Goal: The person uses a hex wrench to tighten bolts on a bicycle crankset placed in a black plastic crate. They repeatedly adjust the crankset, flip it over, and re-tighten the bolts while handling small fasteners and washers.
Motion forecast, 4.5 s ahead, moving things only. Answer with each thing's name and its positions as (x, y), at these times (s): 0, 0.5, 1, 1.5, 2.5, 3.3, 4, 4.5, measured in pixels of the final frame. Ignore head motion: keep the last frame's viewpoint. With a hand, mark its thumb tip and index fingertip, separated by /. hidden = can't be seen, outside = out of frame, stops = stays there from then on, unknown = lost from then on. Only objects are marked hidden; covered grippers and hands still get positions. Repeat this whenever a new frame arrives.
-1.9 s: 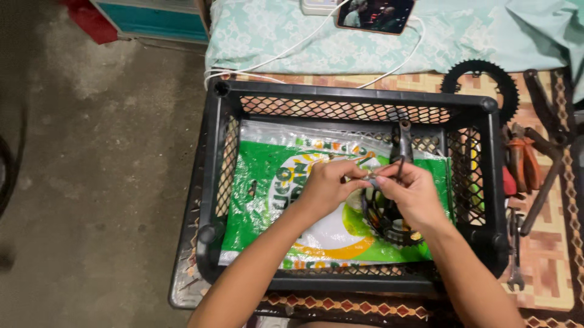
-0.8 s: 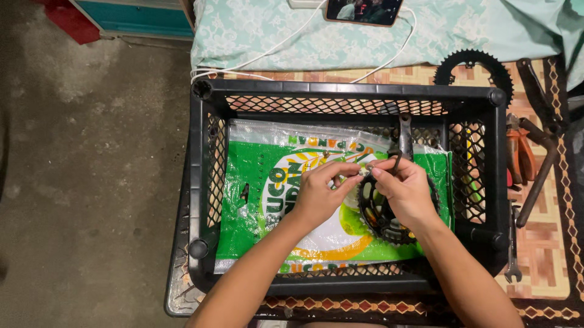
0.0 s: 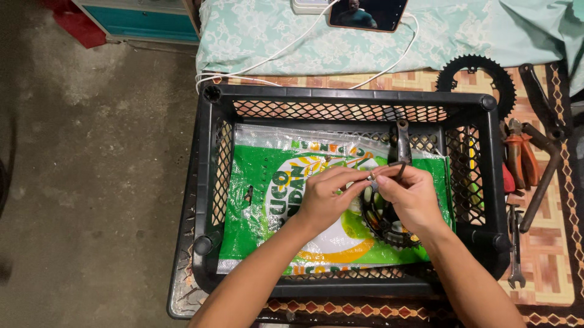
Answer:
L-shaped hex wrench: (399, 174) (397, 176) (384, 172) (416, 167) (409, 164) (409, 163) (402, 161) (400, 158)
small silver chainring bolt: (371, 177) (372, 177) (373, 177) (363, 168) (367, 171) (368, 171) (365, 170) (360, 164)
left hand: (366, 185)/(366, 172) (365, 184)/(368, 173) (366, 184)/(370, 173) (359, 175)/(362, 164) (363, 179)/(363, 169) (363, 179)/(362, 168) (361, 177)/(360, 166) (357, 171)/(355, 160)
right hand: (380, 179)/(376, 174) (378, 179)/(374, 174) (381, 175)/(375, 180) (437, 163)/(435, 153) (443, 160)/(439, 157) (418, 160)/(414, 165) (407, 159)/(407, 159) (401, 161)/(396, 152)

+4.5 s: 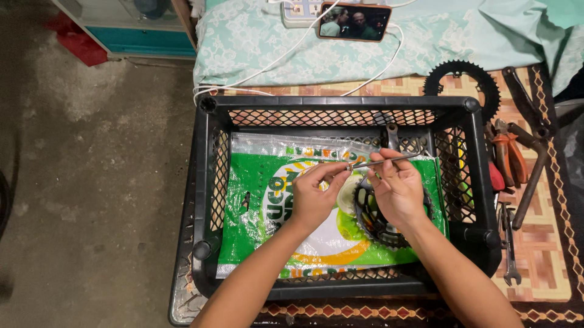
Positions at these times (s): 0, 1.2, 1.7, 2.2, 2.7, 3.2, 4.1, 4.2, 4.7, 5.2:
L-shaped hex wrench: (390, 160) (393, 165) (397, 166) (388, 163) (396, 165) (393, 168) (389, 163) (388, 163) (378, 165) (394, 160)
small silver chainring bolt: (350, 167) (354, 175) (361, 182) (351, 172) (363, 180) (359, 179) (359, 176) (356, 177) (347, 180) hidden
left hand: (348, 173)/(346, 163) (353, 181)/(348, 173) (348, 191)/(356, 184) (350, 177)/(348, 171) (353, 192)/(359, 185) (349, 185)/(354, 180) (356, 185)/(356, 175) (356, 184)/(354, 173) (357, 181)/(351, 174) (338, 170)/(329, 164)
right hand: (390, 163)/(385, 154) (392, 164)/(390, 163) (393, 161)/(388, 171) (391, 163)/(385, 159) (396, 159)/(387, 174) (394, 160)/(388, 170) (388, 158)/(383, 167) (388, 158)/(384, 165) (386, 158)/(382, 165) (400, 152)/(399, 160)

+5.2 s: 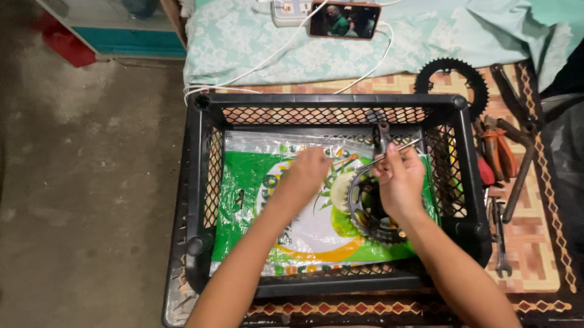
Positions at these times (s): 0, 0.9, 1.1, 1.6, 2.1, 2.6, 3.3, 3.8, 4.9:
L-shaped hex wrench: (388, 156) (374, 155) (373, 155) (374, 152) (373, 152) (356, 161) (359, 159) (363, 160) (355, 160)
left hand: (333, 167)/(323, 161) (290, 157)/(296, 144) (311, 160)/(300, 157) (317, 166)/(318, 161) (313, 157)/(314, 153) (344, 178)/(345, 175) (345, 174)/(345, 168) (344, 171)/(344, 165) (346, 176)/(346, 169)
right hand: (394, 148)/(393, 156) (367, 157)/(364, 154) (365, 157)/(362, 156) (364, 158)/(361, 157) (364, 157)/(362, 158) (353, 165)/(345, 174) (357, 164)/(350, 170) (353, 166)/(347, 169) (353, 161)/(344, 176)

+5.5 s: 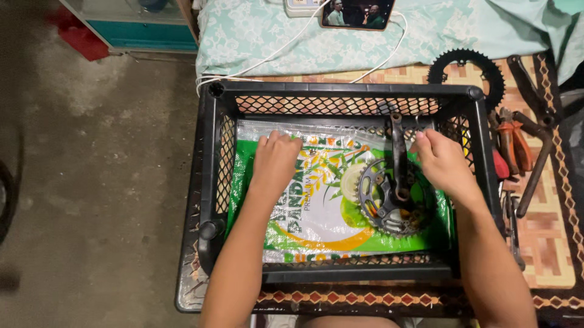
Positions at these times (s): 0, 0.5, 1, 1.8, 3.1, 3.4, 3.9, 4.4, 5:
L-shaped hex wrench: (420, 128) (384, 145) (379, 134) (403, 126) hidden hidden (397, 123) (389, 126) (386, 147)
black bicycle crankset: (397, 188) (387, 204) (373, 194) (376, 178) (377, 185) (378, 181) (373, 173) stops
small silver chainring bolt: (331, 161) (310, 160) stops
left hand: (285, 154)/(296, 147) (351, 174)/(341, 170) (348, 168)/(346, 188) (347, 168)/(348, 185) (345, 171)/(349, 185) (347, 164)/(347, 183) (343, 161)/(346, 173) (352, 166)/(353, 180) (354, 174)/(351, 187)
right hand: (414, 133)/(414, 146) (372, 163)/(386, 154) (358, 145)/(375, 147) (376, 134)/(386, 138) (354, 148)/(367, 141) (365, 134)/(377, 140) (374, 125)/(382, 130) (371, 136)/(380, 139) (381, 141)/(386, 148)

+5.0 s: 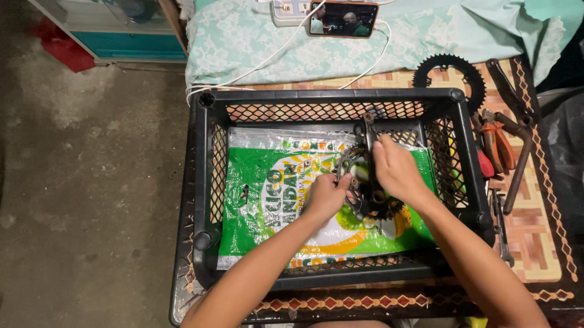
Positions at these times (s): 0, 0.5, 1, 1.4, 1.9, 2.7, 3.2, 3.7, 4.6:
L-shaped hex wrench: (382, 148) (379, 164) (378, 169) (376, 171) (373, 171) (373, 170) (376, 164) (370, 159) (360, 167)
left hand: (351, 175)/(348, 188) (349, 175)/(349, 187) (349, 175)/(345, 191) (350, 176)/(343, 193) (350, 176)/(346, 191) (346, 172)/(338, 186) (342, 170)/(337, 181) (343, 168)/(338, 179) (344, 168)/(342, 180)
right hand: (376, 142)/(382, 149) (377, 169)/(385, 178) (377, 170)/(371, 168) (368, 178)/(361, 173) (373, 168)/(372, 158) (375, 164)/(376, 162) (400, 156)/(376, 166) (384, 144)/(370, 150) (371, 159)/(372, 163)

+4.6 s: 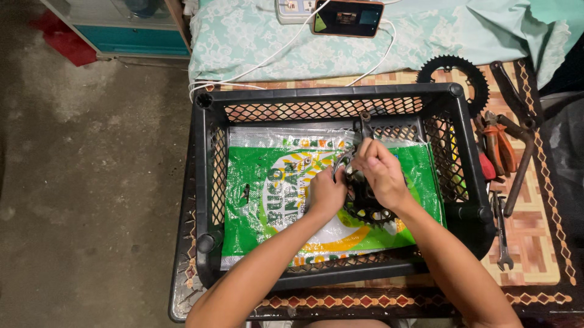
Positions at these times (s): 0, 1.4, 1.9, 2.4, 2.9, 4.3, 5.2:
L-shaped hex wrench: (359, 167) (367, 163) (369, 163) (364, 165) (369, 160) (402, 171) (410, 158)
right hand: (369, 159)/(370, 163) (386, 155)/(370, 154) (403, 146)/(389, 143) (393, 157)/(383, 165) (390, 152)/(374, 138) (414, 204)/(405, 183) (444, 167)/(403, 154)

